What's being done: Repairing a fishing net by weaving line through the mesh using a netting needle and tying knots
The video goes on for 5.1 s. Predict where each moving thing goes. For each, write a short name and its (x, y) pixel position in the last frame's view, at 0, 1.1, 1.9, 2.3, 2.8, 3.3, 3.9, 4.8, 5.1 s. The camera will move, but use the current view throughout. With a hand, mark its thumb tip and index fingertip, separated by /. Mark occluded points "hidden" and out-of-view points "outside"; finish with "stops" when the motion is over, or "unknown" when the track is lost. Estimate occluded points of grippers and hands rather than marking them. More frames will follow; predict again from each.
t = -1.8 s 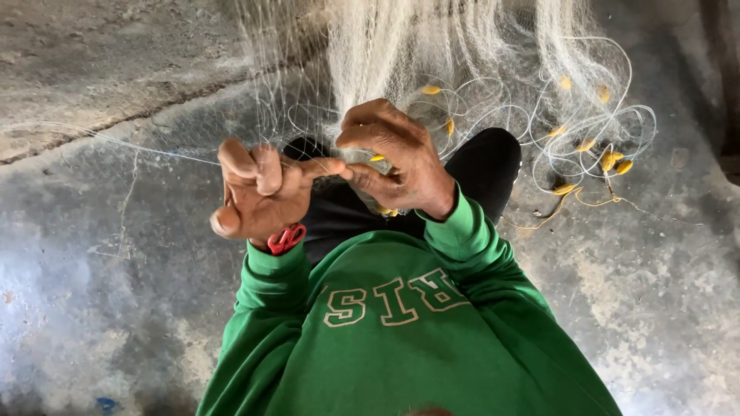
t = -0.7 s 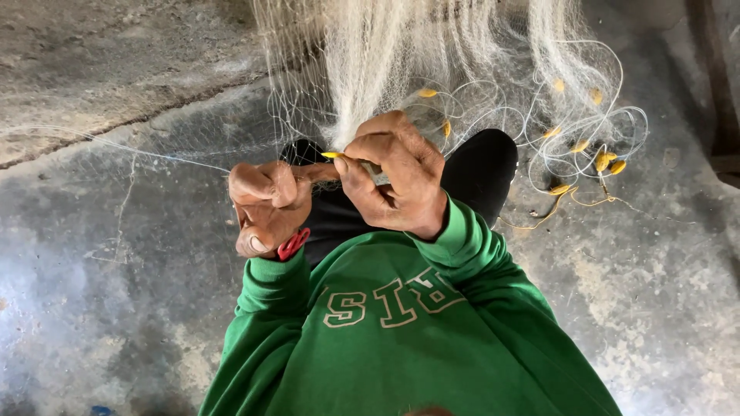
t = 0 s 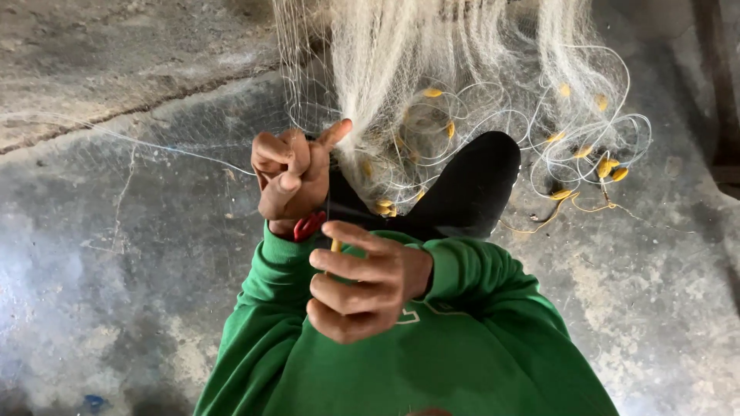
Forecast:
yellow netting needle: (335, 257) (356, 147) (390, 191) (353, 300) (361, 146) (357, 142) (352, 143) (463, 256) (451, 274)
small red-handled scissors: (309, 228) (323, 233) (327, 227) (325, 220) (325, 228) (319, 229) (323, 232) (315, 231) (308, 232)
white fishing net with yellow floats: (361, 83) (368, 85) (372, 82) (376, 81) (371, 81) (368, 79) (363, 78) (369, 78) (369, 78)
left hand: (296, 178)/(288, 170) (335, 181)/(305, 178) (307, 148)/(314, 160) (332, 154)/(311, 162) (348, 182)/(316, 168) (348, 166)/(309, 167) (333, 157)/(310, 166) (289, 165)/(296, 151) (284, 164)/(283, 147)
right hand: (317, 310)/(313, 308) (356, 147)/(354, 141) (379, 194)/(378, 180) (354, 297)/(346, 295) (366, 150)/(352, 141) (359, 140)/(341, 123) (345, 138)/(351, 136) (450, 271)/(441, 279) (479, 310)/(465, 317)

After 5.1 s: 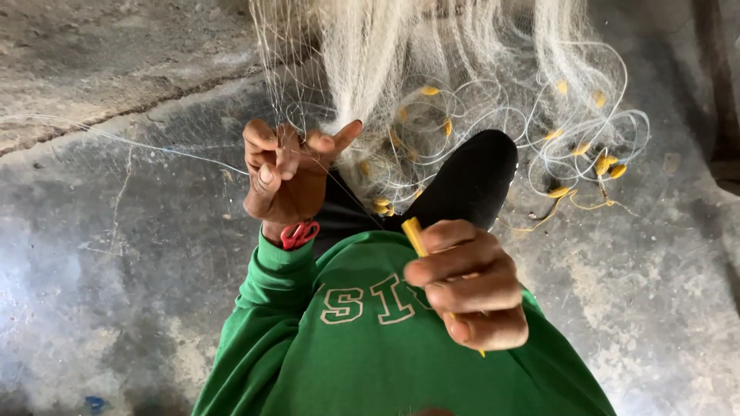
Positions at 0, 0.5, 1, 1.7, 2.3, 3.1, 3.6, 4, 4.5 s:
yellow netting needle: (439, 280) (386, 189) (362, 152) (390, 189) (373, 168) (371, 158) (364, 164) (360, 164) (373, 209)
small red-handled scissors: (298, 236) (290, 237) (287, 238) (292, 233) (290, 234) (289, 238) (286, 240) (284, 242) (288, 236)
left hand: (274, 168)/(272, 151) (271, 169)/(264, 147) (277, 165)/(265, 147) (285, 184)/(268, 155) (283, 168)/(264, 147) (285, 172)/(268, 145) (274, 174)/(260, 149) (267, 178)/(252, 151) (281, 179)/(268, 152)
right hand: (467, 315)/(453, 323) (382, 196)/(369, 187) (332, 148)/(334, 149) (357, 183)/(370, 135) (334, 151)/(326, 146) (337, 131)/(319, 125) (327, 142)/(318, 135) (324, 138)/(314, 134) (326, 197)/(332, 167)

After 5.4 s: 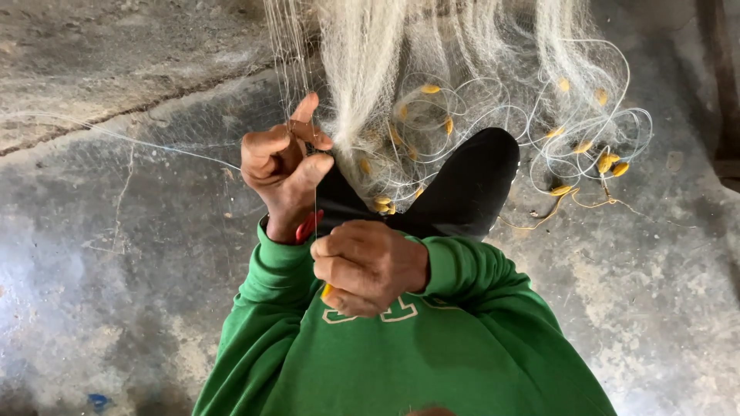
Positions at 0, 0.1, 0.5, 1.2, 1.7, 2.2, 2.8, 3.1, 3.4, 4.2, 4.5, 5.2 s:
yellow netting needle: (328, 290) (328, 272) (354, 144) (327, 171) (375, 294) (459, 232) (357, 157) (344, 148) (348, 154) (366, 211) (377, 210) (382, 203)
small red-handled scissors: (308, 228) (310, 228) (313, 235) (314, 241) (305, 232) (295, 233) (295, 239) (296, 239) (294, 240) (288, 239) stops
left hand: (327, 158)/(294, 144) (319, 170)/(289, 140) (308, 193)/(299, 151) (287, 166)/(314, 152) (292, 138)/(301, 144) (290, 128)/(264, 121) (299, 140)/(277, 122) (297, 146)/(281, 128) (293, 145)/(278, 126) (277, 154)/(264, 117) (265, 156)/(250, 122) (252, 172)/(231, 135)
right hand: (326, 294)/(315, 272) (327, 273)/(318, 261) (361, 139)/(349, 144) (341, 171)/(327, 166) (369, 315)/(366, 328) (439, 239)/(432, 233) (354, 152)/(349, 155) (341, 142)/(350, 147) (345, 150)/(344, 151) (364, 208)/(361, 201) (378, 210)/(371, 203) (384, 205)/(376, 200)

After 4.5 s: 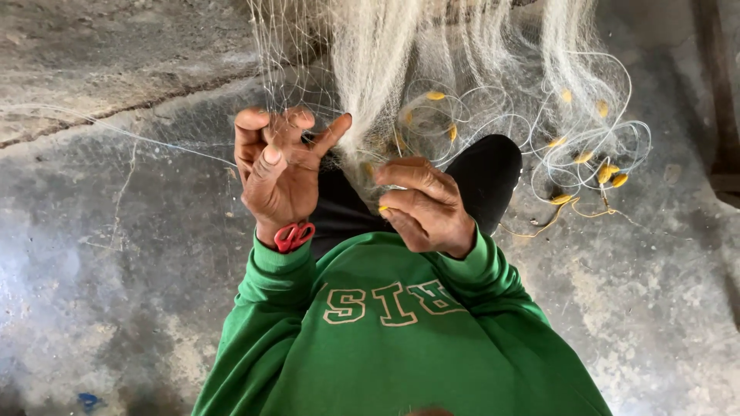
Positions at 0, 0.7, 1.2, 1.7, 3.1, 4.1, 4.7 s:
yellow netting needle: (385, 209) (390, 202) (365, 295) (428, 354) (337, 244) (319, 136) (330, 180)
small red-handled scissors: (293, 238) (294, 233) (302, 222) (317, 221) (284, 251) (289, 257) (299, 255)
left hand: (276, 153)/(263, 119) (264, 167)/(245, 130) (281, 156)/(261, 119) (324, 142)/(298, 134) (280, 175)/(308, 154) (245, 147)/(330, 149) (296, 130)/(347, 165)
right hand: (386, 209)/(379, 202) (392, 205)/(384, 199) (373, 296)/(358, 289) (420, 358)/(417, 361) (355, 248)/(341, 259) (338, 139)/(332, 143) (317, 171)/(308, 186)

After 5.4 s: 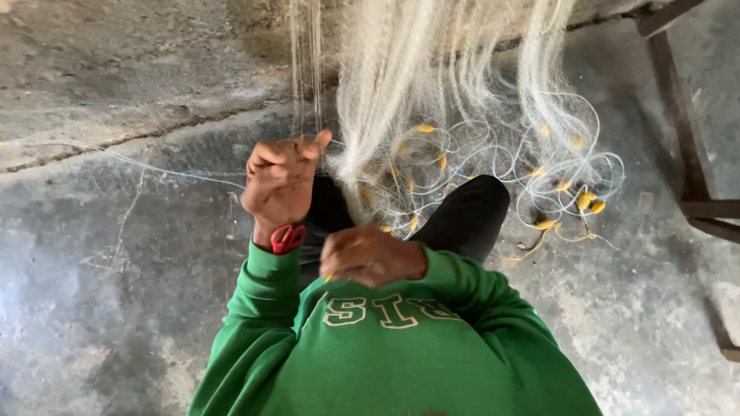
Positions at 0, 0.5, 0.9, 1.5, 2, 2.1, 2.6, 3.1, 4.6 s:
yellow netting needle: (332, 275) (394, 242) (323, 202) (282, 195) (290, 190) (288, 190) (285, 197) (282, 208) (294, 193)
small red-handled scissors: (287, 239) (275, 248) (309, 253) hidden hidden hidden (334, 274) (445, 249) (384, 236)
left hand: (286, 172)/(285, 162) (257, 184)/(263, 176) (249, 220)/(299, 179) (256, 183)/(290, 179) (268, 174)/(302, 176) (265, 174)/(297, 177) (260, 181)/(294, 180) (263, 195)/(295, 191) (297, 164)/(327, 176)
right hand: (333, 276)/(319, 278) (396, 251)/(386, 246) (343, 204)/(348, 192) (297, 276)/(287, 259) (309, 256)/(301, 249) (321, 250)/(308, 246) (345, 276)/(331, 273) (382, 232)/(381, 219) (356, 210)/(346, 197)

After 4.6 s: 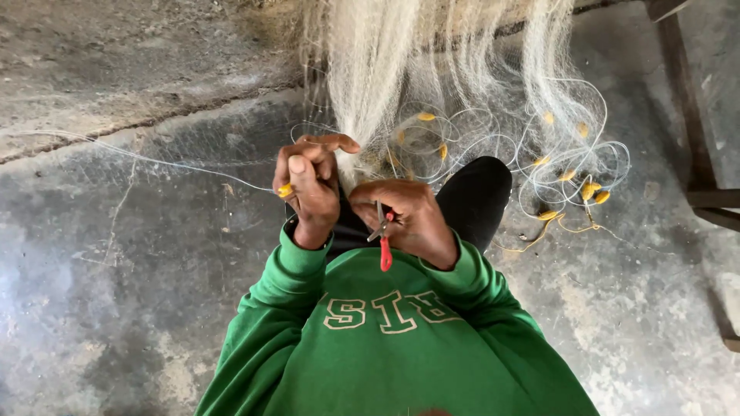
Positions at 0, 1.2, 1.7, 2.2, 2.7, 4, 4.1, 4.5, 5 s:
yellow netting needle: (288, 190) (303, 198) (296, 190) (309, 197) (308, 198) (334, 176) (325, 175) (279, 179) (277, 181)
small red-handled scissors: (384, 235) (394, 270) (358, 178) (345, 153) (338, 151) (453, 169) (448, 170) (437, 176) (449, 160)
white fishing net with yellow floats: (364, 95) (364, 93) (361, 94) (365, 93) (362, 96) (399, 88) (399, 90) (402, 98) (409, 99)
left hand: (290, 158)/(323, 171) (308, 168)/(338, 166) (305, 159)/(337, 161) (320, 166)/(343, 166) (322, 167)/(342, 170) (313, 159)/(347, 154) (318, 156)/(338, 150) (308, 148)/(303, 144) (287, 162)/(281, 158)
right hand: (355, 206)/(343, 193) (396, 263)/(374, 262) (369, 182)/(353, 168) (359, 156)/(349, 153) (344, 160)/(339, 148) (471, 153)/(452, 155) (466, 152)/(448, 154) (450, 158)/(433, 159) (472, 136)/(455, 138)

